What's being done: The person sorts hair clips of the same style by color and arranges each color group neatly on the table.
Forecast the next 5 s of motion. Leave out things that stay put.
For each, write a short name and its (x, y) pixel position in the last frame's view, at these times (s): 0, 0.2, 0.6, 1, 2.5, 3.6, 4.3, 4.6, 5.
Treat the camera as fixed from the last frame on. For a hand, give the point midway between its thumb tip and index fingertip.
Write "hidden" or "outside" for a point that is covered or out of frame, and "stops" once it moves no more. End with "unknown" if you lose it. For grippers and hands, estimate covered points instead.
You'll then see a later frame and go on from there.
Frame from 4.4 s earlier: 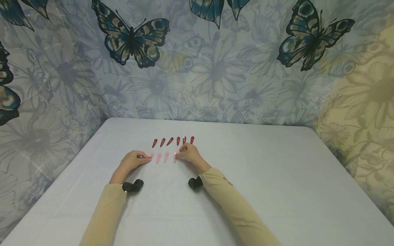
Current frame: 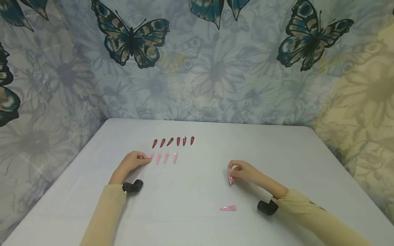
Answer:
pink hair clip: (230, 177) (220, 169) (202, 154) (188, 157) (184, 157) stops
pink hair clip: (228, 208) (228, 208) (228, 208) (228, 208) (228, 208) (228, 208) (231, 193) (232, 191) (223, 170)
right hand: (234, 175) (224, 166) (207, 153) (194, 154) (195, 151) (238, 209) (242, 194) (237, 190) (228, 170)

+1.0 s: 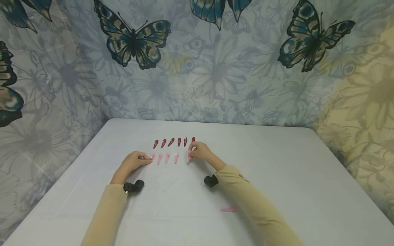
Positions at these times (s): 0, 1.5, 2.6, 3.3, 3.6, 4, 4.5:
pink hair clip: (229, 210) (229, 210) (228, 209) (232, 194) (233, 191) (224, 170) hidden
right hand: (194, 154) (196, 152) (238, 210) (243, 195) (238, 190) (229, 171) unknown

